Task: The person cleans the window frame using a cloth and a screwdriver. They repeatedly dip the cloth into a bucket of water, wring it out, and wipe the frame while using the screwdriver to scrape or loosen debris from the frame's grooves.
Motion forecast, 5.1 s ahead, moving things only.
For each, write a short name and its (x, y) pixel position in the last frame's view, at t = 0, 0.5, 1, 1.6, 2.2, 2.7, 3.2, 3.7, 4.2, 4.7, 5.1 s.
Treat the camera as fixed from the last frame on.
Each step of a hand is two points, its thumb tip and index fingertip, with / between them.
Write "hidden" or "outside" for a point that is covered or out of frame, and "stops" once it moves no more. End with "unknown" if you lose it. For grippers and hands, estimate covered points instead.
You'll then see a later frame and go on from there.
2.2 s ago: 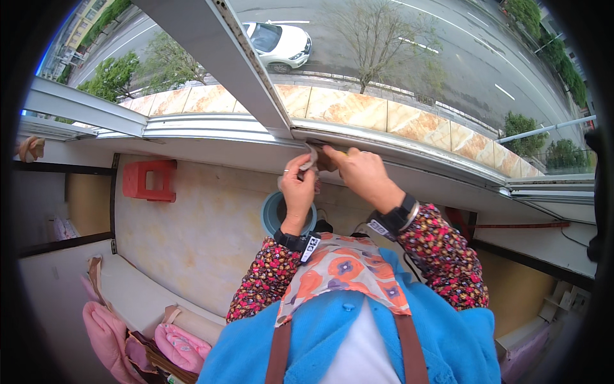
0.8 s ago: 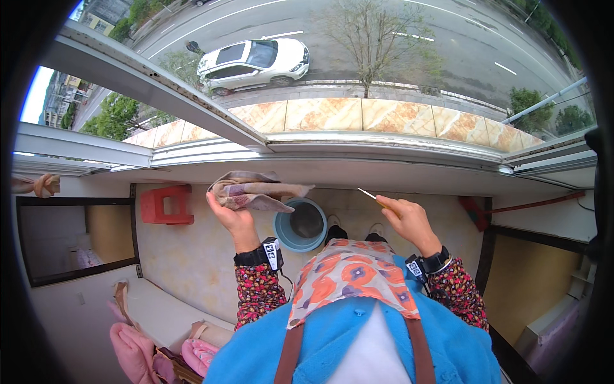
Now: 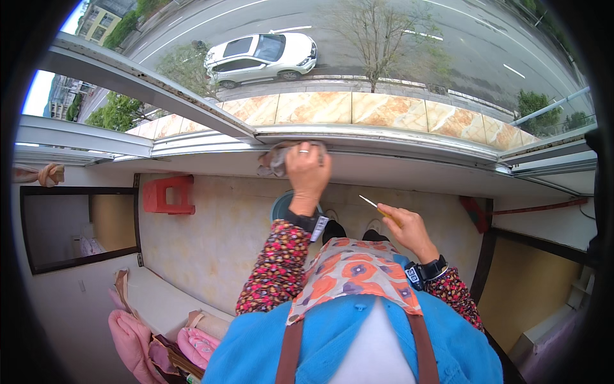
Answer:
beige cleaning cloth: (280, 158) (389, 192) (346, 208) (365, 215) (384, 234) (442, 242) (443, 243) (451, 239) (435, 230) (341, 197) (386, 222)
yellow-handled screwdriver: (381, 209) (431, 206) (386, 207) (397, 221) (411, 229) (470, 235) (471, 238) (475, 235) (460, 217) (424, 194) (408, 183)
sliding window sash: (360, 62) (360, 62) (360, 62) (362, 51) (350, 52) (323, 39) (285, 50) (260, 47) (272, 52) stops
left hand: (322, 153)/(314, 151) (356, 170)/(375, 165) (344, 218)/(349, 202) (215, 101)/(165, 105) (197, 102)/(157, 107) (167, 104)/(153, 123) (491, 120)/(516, 100) (454, 92)/(482, 80) (438, 238)/(435, 216) (353, 203)/(348, 187) (367, 224)/(386, 207)
right hand: (388, 220)/(383, 205) (424, 219)/(433, 201) (366, 223)/(366, 209) (382, 229)/(386, 226) (396, 236)/(396, 232) (454, 241)/(452, 237) (458, 242)/(455, 239) (462, 240)/(461, 235) (448, 227)/(451, 217) (420, 207)/(419, 189) (402, 201)/(393, 186)

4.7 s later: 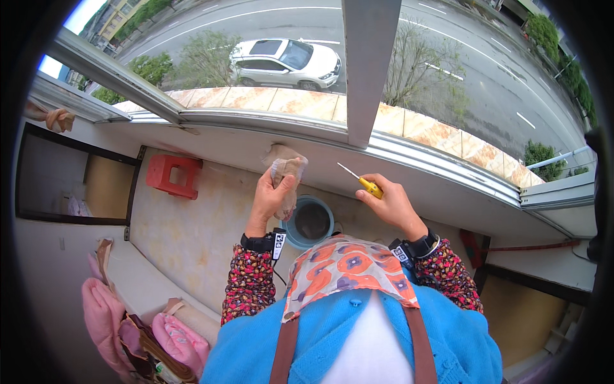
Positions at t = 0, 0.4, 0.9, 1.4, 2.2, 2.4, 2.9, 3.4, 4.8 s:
beige cleaning cloth: (286, 171) (316, 196) (317, 188) (204, 161) (231, 137) (230, 142) (227, 139) (229, 135) (303, 151)
yellow-handled screwdriver: (366, 183) (347, 168) (331, 161) (345, 178) (337, 185) (298, 156) (228, 129) (228, 128) (312, 144)
left hand: (294, 176)/(295, 165) (301, 195)/(316, 180) (298, 196)/(309, 193) (188, 163)/(195, 151) (233, 132)/(229, 127) (228, 133)/(221, 125) (221, 128)/(217, 122) (226, 132)/(224, 125) (298, 151)/(301, 141)
right hand: (358, 193)/(363, 180) (339, 183)/(333, 169) (335, 166)/(332, 156) (336, 187)/(337, 174) (333, 195)/(333, 180) (310, 174)/(301, 151) (237, 135)/(233, 128) (235, 136)/(238, 131) (322, 160)/(317, 145)

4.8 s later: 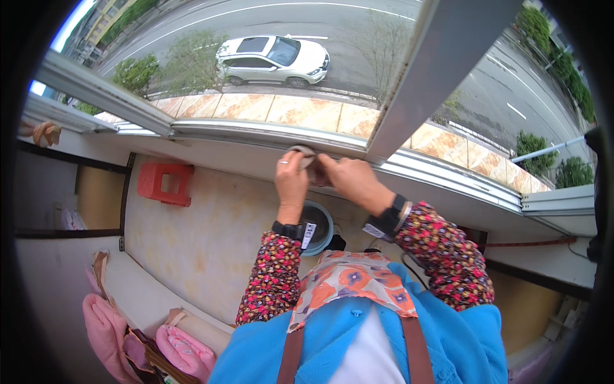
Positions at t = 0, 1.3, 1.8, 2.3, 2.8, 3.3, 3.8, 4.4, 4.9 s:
beige cleaning cloth: (310, 165) (428, 212) (442, 182) (423, 177) (394, 164) (387, 154) (390, 156) (433, 169) (441, 172)
yellow-handled screwdriver: (319, 157) (451, 188) (446, 148) (429, 174) (399, 165) (395, 160) (391, 155) (428, 165) (435, 172)
left hand: (303, 164)/(306, 153) (444, 227)/(438, 219) (428, 194)/(423, 195) (406, 200)/(398, 199) (396, 192)/(387, 182) (402, 193)/(390, 174) (405, 192)/(401, 176) (434, 194)/(433, 182) (437, 193)/(434, 185)
right hand: (331, 175)/(325, 159) (453, 204)/(450, 188) (453, 163)/(456, 148) (445, 189)/(432, 172) (411, 174)/(402, 165) (400, 158)/(390, 151) (407, 163)/(399, 159) (444, 172)/(437, 169) (455, 182)/(440, 173)

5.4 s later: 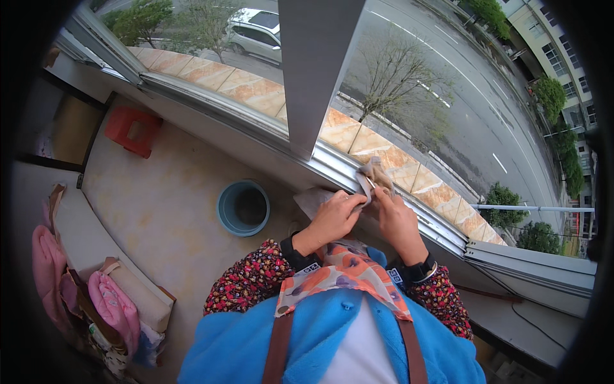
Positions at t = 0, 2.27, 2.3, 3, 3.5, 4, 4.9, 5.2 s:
beige cleaning cloth: (367, 185) (376, 188) (376, 187) (395, 194) (406, 199) (356, 177) (398, 200) (389, 195)
yellow-handled screwdriver: (376, 188) (373, 172) (373, 171) (391, 183) (412, 183) (370, 141) (406, 192) (400, 179)
left hand: (360, 210)/(364, 197) (357, 215)/(368, 202) (357, 214)/(367, 200) (376, 224)/(387, 215) (378, 211)/(381, 216) (307, 186)/(300, 178) (380, 222)/(383, 211) (357, 198)/(354, 192)
right hand: (381, 208)/(377, 190) (389, 191)/(380, 174) (388, 191)/(379, 172) (415, 190)/(400, 183) (421, 191)/(406, 180) (381, 154)/(370, 140) (430, 201)/(411, 192) (421, 192)/(405, 178)

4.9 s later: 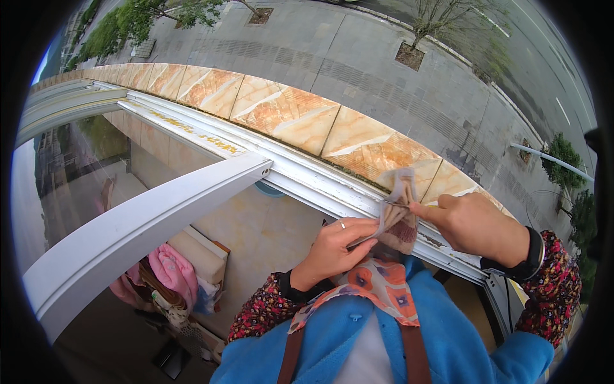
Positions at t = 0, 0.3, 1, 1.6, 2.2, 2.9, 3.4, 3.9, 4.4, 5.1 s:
beige cleaning cloth: (397, 215) (375, 218) (343, 197) (359, 204) (384, 209) (413, 234) (413, 234) (412, 284) (338, 265) (293, 238)
yellow-handled screwdriver: (410, 206) (396, 196) (340, 174) (368, 183) (384, 208) (418, 205) (414, 211) (458, 301) (357, 270) (294, 237)
left hand: (369, 240)/(375, 227) (333, 216)/(333, 205) (311, 200)/(309, 188) (336, 210)/(339, 197) (343, 214)/(356, 199) (365, 236)/(385, 226) (378, 241)/(395, 225) (385, 315)/(399, 319) (327, 281)/(339, 232) (277, 233)/(295, 227)
right hand: (444, 224)/(418, 207) (426, 217)/(403, 195) (369, 202)/(351, 173) (380, 211)/(361, 184) (388, 235)/(383, 204) (437, 222)/(425, 204) (427, 230)/(417, 209) (442, 307)/(470, 285) (341, 276)/(345, 267) (289, 223)/(291, 215)

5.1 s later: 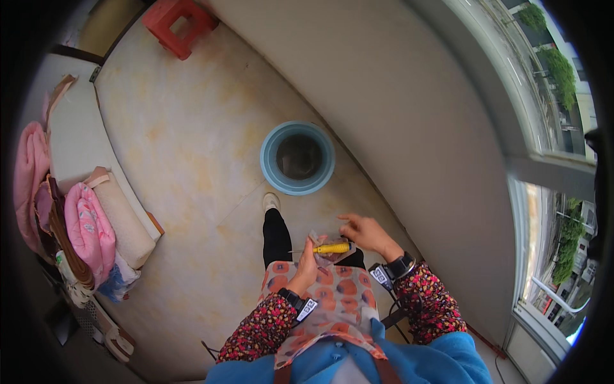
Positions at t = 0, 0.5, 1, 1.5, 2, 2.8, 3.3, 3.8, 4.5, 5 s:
beige cleaning cloth: (324, 250) (302, 226) (299, 218) (299, 223) (296, 218) (297, 219) (386, 220) (481, 230) (523, 178) (515, 163)
yellow-handled screwdriver: (326, 249) (295, 239) (292, 234) (293, 240) (295, 231) (292, 237) (365, 241) (471, 247) (519, 193) (510, 182)
steel wool scrubber: hidden hidden hidden hidden (309, 150) (308, 157) (526, 211) (511, 185) (516, 191) (509, 155)
left hand: (306, 237)/(327, 236) (279, 224)/(297, 233) (275, 220)/(292, 227) (276, 227)/(293, 233) (279, 215)/(297, 224) (279, 217)/(293, 227) (362, 203)/(371, 221) (490, 214)/(477, 225) (536, 171)/(512, 177) (530, 156)/(502, 163)
right hand: (343, 230)/(340, 220) (320, 160)/(328, 146) (308, 170)/(306, 165) (312, 165)/(319, 154) (308, 155)/(313, 155) (307, 162)/(308, 156) (513, 214)/(524, 222) (505, 203)/(511, 188) (515, 209)/(517, 197) (509, 176)/(509, 164)

